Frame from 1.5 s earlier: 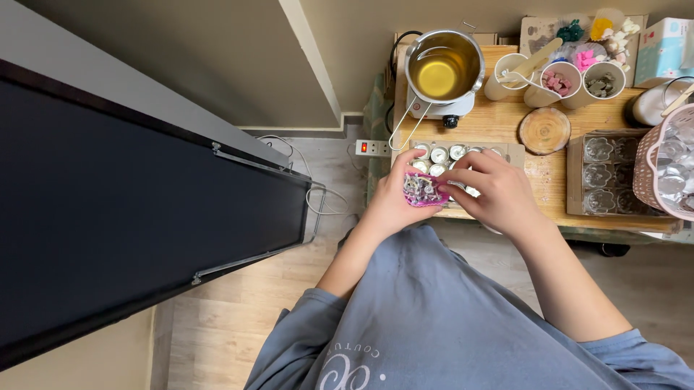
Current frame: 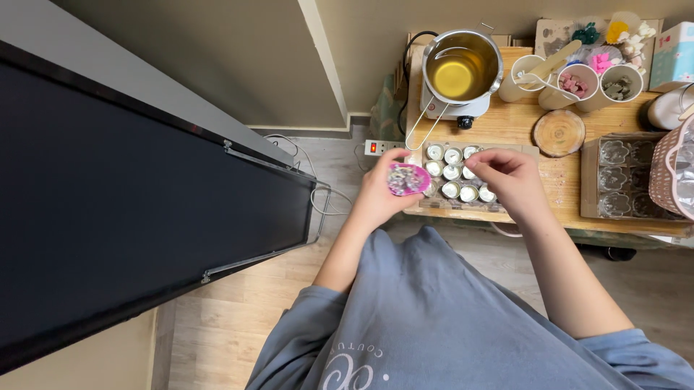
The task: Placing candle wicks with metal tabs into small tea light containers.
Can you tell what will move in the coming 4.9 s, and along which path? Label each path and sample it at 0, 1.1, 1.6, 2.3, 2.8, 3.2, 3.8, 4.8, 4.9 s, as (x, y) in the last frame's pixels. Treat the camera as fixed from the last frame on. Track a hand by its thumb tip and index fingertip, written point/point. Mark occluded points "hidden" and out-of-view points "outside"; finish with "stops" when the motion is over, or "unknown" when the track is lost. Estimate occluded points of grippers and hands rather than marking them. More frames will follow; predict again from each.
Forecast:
pink silicone cup of wicks: (408, 180) (388, 191) (388, 190) (410, 185) (415, 188) (416, 193) (420, 191) stops
candle wick with metal tab: (463, 164) (438, 172) (436, 172) (429, 168) stops
left hand: (423, 197)/(407, 153) (404, 205)/(385, 165) (403, 204)/(385, 164) (428, 201)/(407, 150) (433, 208)/(418, 155) (430, 212)/(420, 160) (433, 213)/(424, 158) (442, 210)/(427, 156) (442, 210)/(427, 157)
right hand: (473, 166)/(470, 165) (442, 175)/(447, 169) (442, 172)/(446, 167) (432, 197)/(430, 185) (429, 201)/(427, 191) (435, 213)/(428, 201) (424, 194)/(425, 181) (434, 179)/(431, 174) (437, 180)/(434, 175)

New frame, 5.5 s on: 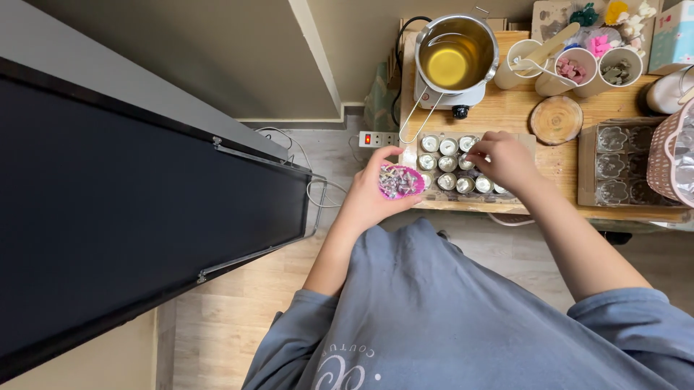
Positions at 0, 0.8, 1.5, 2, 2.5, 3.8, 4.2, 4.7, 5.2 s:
pink silicone cup of wicks: (400, 182) (392, 187) (389, 187) (391, 185) (419, 180) (432, 188) (429, 187) (428, 186) (433, 188)
candle wick with metal tab: (461, 159) (448, 159) (445, 159) stops
left hand: (420, 200)/(399, 150) (411, 205)/(389, 156) (409, 204)/(387, 156) (410, 202)/(388, 154) (434, 203)/(421, 144) (429, 176)/(432, 163) stops
right hand: (468, 159)/(473, 156) (456, 164)/(457, 163) (455, 162)/(456, 161) (455, 153)/(460, 151) (442, 187)/(442, 172) (442, 177)/(439, 171) (440, 186)/(436, 176) (443, 185)/(439, 178) (450, 194)/(440, 180)

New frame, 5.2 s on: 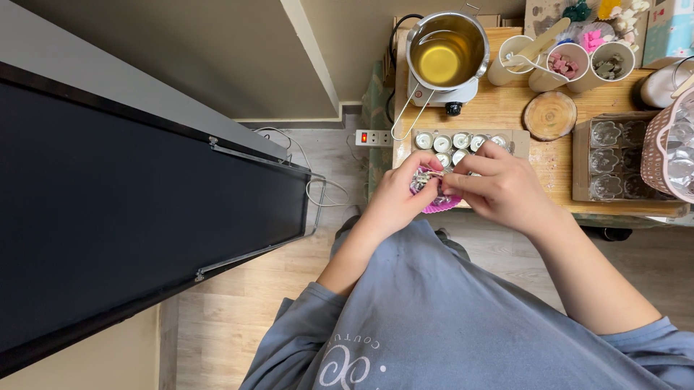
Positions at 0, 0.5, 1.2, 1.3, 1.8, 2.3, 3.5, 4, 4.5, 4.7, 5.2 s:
pink silicone cup of wicks: (435, 190) (427, 184) (425, 185) (419, 189) (405, 194) (398, 198) (432, 181) (454, 185) (456, 194) stops
candle wick with metal tab: (438, 175) (446, 182) (482, 152) (482, 155) (464, 166) (461, 167) hidden hidden (464, 167) stops
left hand: (435, 179)/(434, 165) (430, 172)/(427, 158) (424, 175)/(422, 158) (418, 177)/(416, 162) (405, 183)/(404, 171) (397, 188)/(396, 175) (454, 221)/(431, 149) (466, 207)/(456, 152) (466, 215)/(458, 159) (466, 219)/(459, 163) (466, 220)/(460, 166)
right hand: (451, 196)/(441, 182) (457, 185)/(456, 175) (487, 153)/(491, 152) (488, 157)/(494, 155) (468, 167)/(471, 167) (464, 167)/(467, 165) (455, 185)/(450, 167) (482, 186)/(483, 172) (483, 200)/(467, 184) (483, 201)/(469, 184) (471, 202)/(472, 190)

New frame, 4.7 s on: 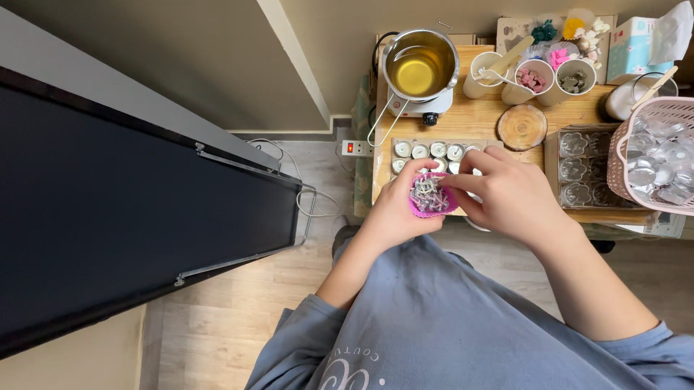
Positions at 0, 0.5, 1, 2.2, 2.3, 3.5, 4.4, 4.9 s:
pink silicone cup of wicks: (432, 195) (428, 194) (429, 193) (393, 198) (393, 198) (392, 195) (451, 191) (452, 193)
candle wick with metal tab: hidden hidden (435, 188) (457, 174) stops
left hand: (441, 218)/(434, 164) (442, 219)/(436, 167) (439, 217)/(433, 166) (405, 215)/(392, 175) (405, 215)/(392, 175) (404, 214)/(391, 173) (466, 214)/(453, 164) (466, 219)/(456, 166)
right hand: (456, 199)/(443, 183) (445, 201)/(446, 190) (449, 198)/(447, 186) (455, 175)/(463, 173) (454, 175)/(463, 173) (481, 149)/(486, 150) (470, 195)/(471, 179) (469, 210)/(453, 194)

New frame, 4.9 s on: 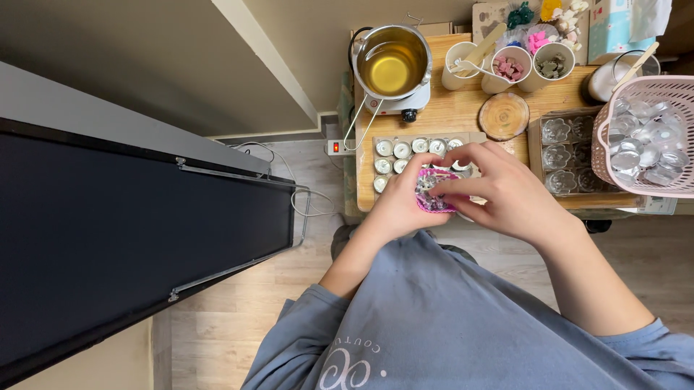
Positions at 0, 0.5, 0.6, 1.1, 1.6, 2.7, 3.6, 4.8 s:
pink silicone cup of wicks: (437, 190) (438, 190) (438, 190) (439, 192) (435, 190) (426, 180) (392, 188) (382, 189)
candle wick with metal tab: hidden (442, 192) (442, 187) (440, 190) (442, 187) (443, 190) (461, 164) (460, 163)
left hand: (453, 215)/(439, 161) (452, 218)/(439, 162) (453, 217)/(439, 162) (447, 192)/(443, 167) (436, 196)/(439, 164) (425, 179)/(426, 156) (400, 189)/(394, 173) (389, 190)/(381, 171)
right hand: (453, 207)/(434, 192) (456, 201)/(448, 188) (460, 195)/(453, 182) (455, 197)/(449, 185) (452, 190)/(451, 170) (455, 197)/(450, 185) (466, 164)/(469, 158) (467, 162)/(469, 158)

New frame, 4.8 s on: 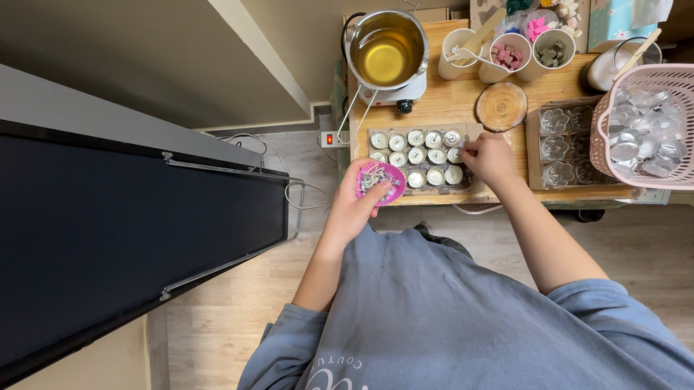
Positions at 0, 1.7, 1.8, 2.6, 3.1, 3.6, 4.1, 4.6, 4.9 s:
pink silicone cup of wicks: (381, 183) (383, 181) (383, 181) (402, 173) (379, 175) (371, 176) (372, 180) (363, 179) (338, 183)
candle wick with metal tab: hidden hidden hidden hidden hidden hidden (352, 180) (379, 165) (416, 157)
left hand: (388, 184)/(379, 165) (391, 181)/(383, 165) (391, 181)/(383, 164) (421, 200)/(397, 150) (408, 192)/(382, 153) (393, 191)/(366, 151) (392, 199)/(366, 156) (385, 198)/(360, 157) (364, 199)/(339, 164)
right hand: (463, 153)/(465, 149) (460, 155)/(465, 151) (461, 155)/(466, 151) (428, 167)/(417, 160) (394, 176)/(390, 162) (373, 178)/(369, 167) (362, 185)/(358, 175) (388, 167)/(388, 160) (421, 160)/(423, 153)

